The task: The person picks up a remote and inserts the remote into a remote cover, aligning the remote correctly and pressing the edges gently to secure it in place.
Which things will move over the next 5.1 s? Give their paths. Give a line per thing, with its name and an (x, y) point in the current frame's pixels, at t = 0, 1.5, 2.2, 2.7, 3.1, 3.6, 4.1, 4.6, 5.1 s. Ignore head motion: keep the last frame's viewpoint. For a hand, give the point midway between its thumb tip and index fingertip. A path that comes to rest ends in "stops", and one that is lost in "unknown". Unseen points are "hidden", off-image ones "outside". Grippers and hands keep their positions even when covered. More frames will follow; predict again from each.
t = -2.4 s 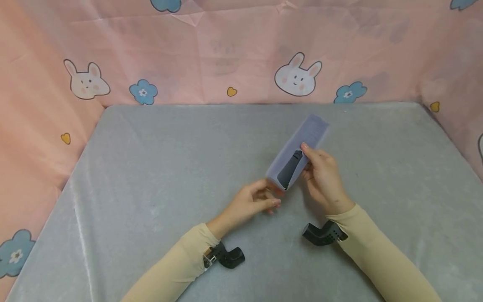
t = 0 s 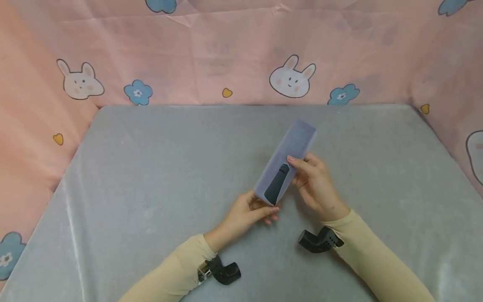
remote control in translucent purple cover: (285, 163) (298, 162) (290, 165) (292, 161) (295, 162) (290, 163) (280, 170) (284, 169) (286, 168)
left hand: (283, 206) (289, 216) (292, 216) (283, 210) (279, 214) (283, 218) (288, 209) (285, 214) (284, 212)

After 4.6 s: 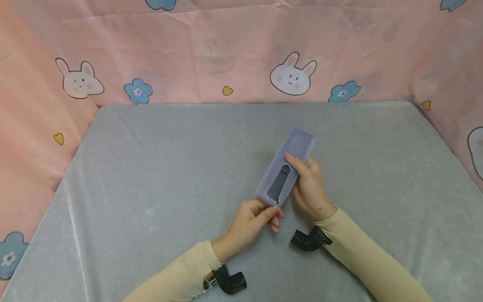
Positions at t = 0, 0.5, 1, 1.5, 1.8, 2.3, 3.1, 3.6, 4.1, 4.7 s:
remote control in translucent purple cover: (285, 167) (288, 165) (274, 176) (267, 190) (256, 208) (253, 215) (254, 209) (247, 204) (245, 208) (252, 203)
left hand: (287, 212) (286, 210) (282, 193) (258, 175) (249, 171) (244, 177) (253, 175) (249, 168) (254, 169) (247, 167)
right hand: (293, 154) (294, 153) (278, 162) (268, 176) (257, 196) (254, 201) (255, 194) (257, 186) (249, 200) (253, 187)

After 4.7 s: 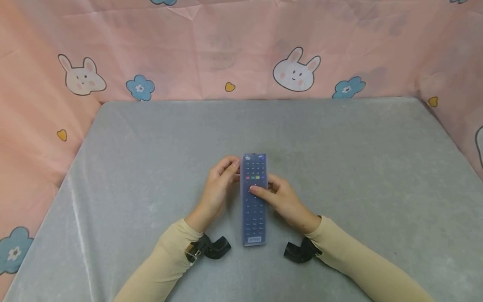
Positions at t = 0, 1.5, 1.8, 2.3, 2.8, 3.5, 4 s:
remote control in translucent purple cover: (254, 200) (254, 207) (254, 207) (251, 202) (266, 178) (255, 164) (254, 164)
left hand: (250, 164) (249, 167) (249, 166) (246, 164) (262, 183) (257, 180) (255, 182)
right hand: (255, 184) (253, 190) (251, 195) (254, 198) (269, 174) (267, 178) (267, 178)

